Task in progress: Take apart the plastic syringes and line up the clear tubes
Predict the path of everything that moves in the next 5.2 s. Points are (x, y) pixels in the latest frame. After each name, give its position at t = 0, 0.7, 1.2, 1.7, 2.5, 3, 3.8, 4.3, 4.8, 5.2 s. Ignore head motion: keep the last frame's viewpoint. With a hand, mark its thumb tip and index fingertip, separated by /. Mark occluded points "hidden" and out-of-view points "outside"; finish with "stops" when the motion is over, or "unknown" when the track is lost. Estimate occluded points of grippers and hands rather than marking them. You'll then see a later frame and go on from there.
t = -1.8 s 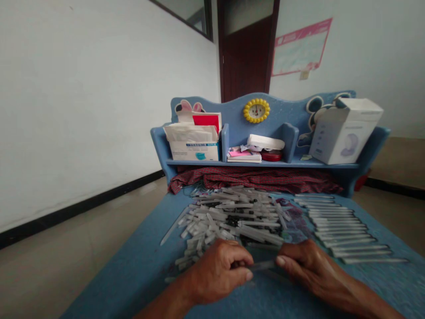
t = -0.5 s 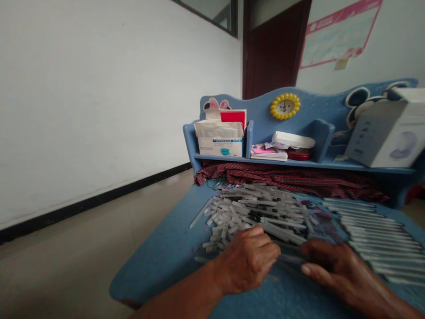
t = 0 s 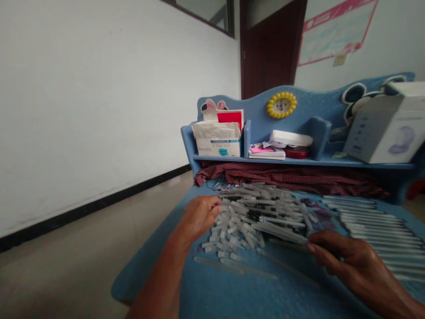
clear plastic tube: (287, 234) (289, 236) (290, 232) (289, 233) (287, 236) (284, 235) (372, 263) (417, 277) outside outside
left hand: (222, 210)/(224, 213) (221, 224)/(223, 225) (239, 225)/(240, 225) (245, 230)/(246, 226) (259, 226)/(258, 225) (261, 227)/(258, 228) (248, 214)/(248, 212) (239, 213)/(238, 215) (253, 239)/(252, 238) (261, 246)/(261, 245)
right hand: (309, 249)/(307, 256) (309, 252)/(311, 265) (310, 245)/(308, 255) (310, 246)/(308, 255) (308, 254)/(303, 259) (309, 252)/(303, 253) unknown

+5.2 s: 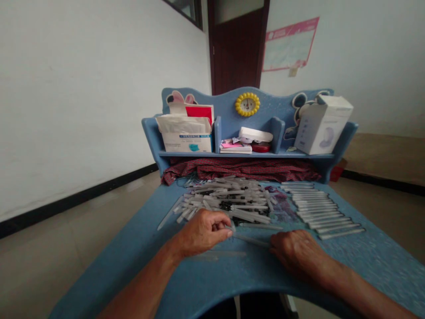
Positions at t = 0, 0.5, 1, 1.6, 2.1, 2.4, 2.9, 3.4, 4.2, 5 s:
clear plastic tube: (253, 240) (245, 223) (222, 201) (214, 192) (218, 193) (218, 195) (220, 198) (222, 201) (226, 207) (237, 218)
left hand: (231, 233)/(232, 233) (239, 234)/(246, 236) (219, 206)/(223, 203) (210, 198)/(211, 194) (214, 199)/(214, 198) (215, 202)/(216, 198) (217, 204)/(220, 202) (218, 206)/(222, 204) (221, 212)/(226, 210) (230, 224)/(234, 226)
right hand: (277, 247)/(280, 256) (255, 238)/(257, 245) (269, 205)/(268, 209) (270, 201)/(267, 204) (266, 204)/(263, 207) (266, 206)/(263, 210) (262, 207)/(265, 213) (273, 192)/(276, 197) (274, 195)/(278, 202) (257, 213)/(259, 218)

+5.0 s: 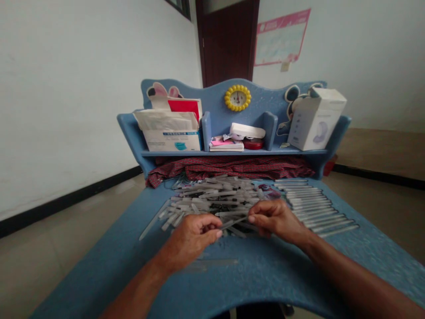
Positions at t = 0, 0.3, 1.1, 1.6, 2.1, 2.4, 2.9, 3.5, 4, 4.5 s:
clear plastic tube: (227, 225) (217, 211) (222, 216) (224, 216) (224, 217) (225, 218) (228, 223) (230, 227) (231, 227) (230, 234)
small black plug: hidden hidden hidden hidden hidden (251, 210) (248, 211) (240, 219) stops
left hand: (220, 232)/(225, 234) (215, 221)/(218, 215) (219, 226)/(221, 222) (220, 226)/(221, 221) (220, 226)/(221, 221) (221, 228)/(221, 224) (225, 233)/(226, 232) (227, 237)/(229, 235) (229, 236)/(230, 236) (231, 239)/(233, 243)
right hand: (250, 218)/(252, 223) (254, 214)/(251, 219) (255, 218)/(255, 222) (259, 217)/(258, 221) (257, 218)/(255, 221) (253, 215)/(248, 215) (249, 212)/(248, 211) (242, 222)/(238, 221) stops

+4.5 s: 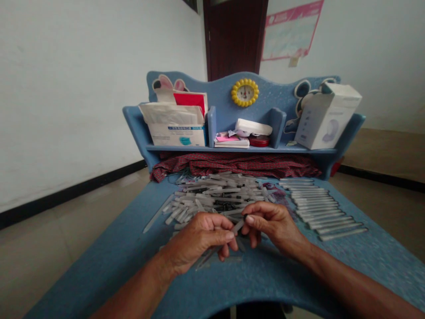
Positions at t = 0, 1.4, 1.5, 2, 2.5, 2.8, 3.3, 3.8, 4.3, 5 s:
clear plastic tube: (234, 231) (238, 241) (239, 240) (239, 242) (240, 244) (241, 246) (241, 245) (240, 236) (240, 225) (236, 226)
left hand: (235, 236)/(237, 240) (238, 250)/(235, 247) (239, 250)/(235, 247) (239, 251)/(234, 248) (238, 254)/(234, 250) (238, 258)/(234, 252) (237, 254)/(240, 254) (228, 233)/(224, 222) (197, 225)/(196, 231) (197, 227)/(195, 229)
right hand: (246, 220)/(243, 218) (248, 233)/(256, 245) (247, 235)/(255, 245) (248, 235)/(259, 246) (248, 241)/(259, 249) (247, 243)/(260, 253) (246, 247)/(259, 256) (249, 237)/(257, 245) (255, 227)/(263, 236) (253, 228)/(260, 237)

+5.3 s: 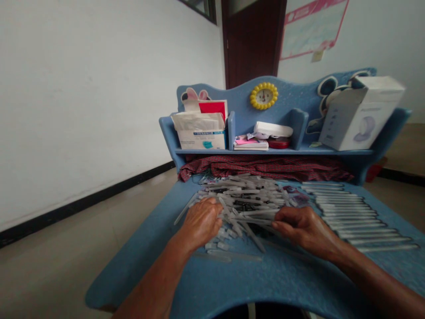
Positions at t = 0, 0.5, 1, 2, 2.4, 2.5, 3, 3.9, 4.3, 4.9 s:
clear plastic tube: (256, 222) (256, 216) (257, 213) (253, 213) (253, 214) (254, 214) (255, 218) (257, 216) (254, 213) (254, 218)
left hand: (219, 220)/(218, 222) (228, 219)/(227, 219) (228, 203)/(227, 199) (229, 199)/(224, 214) (231, 200)/(225, 217) (232, 201)/(225, 218) (234, 206)/(225, 224) (233, 204)/(225, 224) (230, 196)/(224, 213) (230, 200)/(225, 217)
right hand: (273, 224)/(280, 234) (275, 220)/(281, 230) (276, 224)/(280, 228) (272, 221)/(277, 233) (271, 220)/(278, 237) (271, 221)/(280, 238) (273, 221)/(285, 240) (275, 222)/(288, 241) (274, 225)/(277, 236) (274, 236)/(271, 240)

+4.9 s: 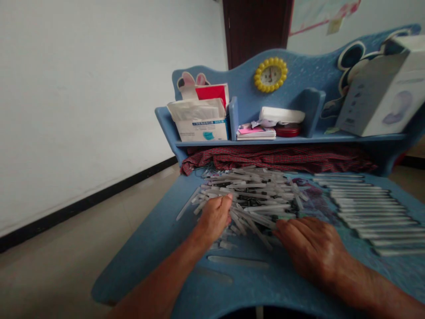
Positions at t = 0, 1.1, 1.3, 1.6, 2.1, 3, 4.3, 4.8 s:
clear plastic tube: (258, 219) (308, 215) (400, 256) hidden hidden outside outside hidden
clear plastic tube: hidden hidden hidden hidden hidden (248, 212) (178, 176) (179, 178)
left hand: (232, 196)/(227, 214) (235, 191)/(232, 207) (237, 194)/(233, 208) (236, 196)/(235, 210) (232, 194)/(227, 210) (241, 202)/(235, 216) (183, 177)/(183, 178) (184, 178)/(184, 182)
right hand: (281, 236)/(278, 241) (339, 216)/(342, 225) outside unknown

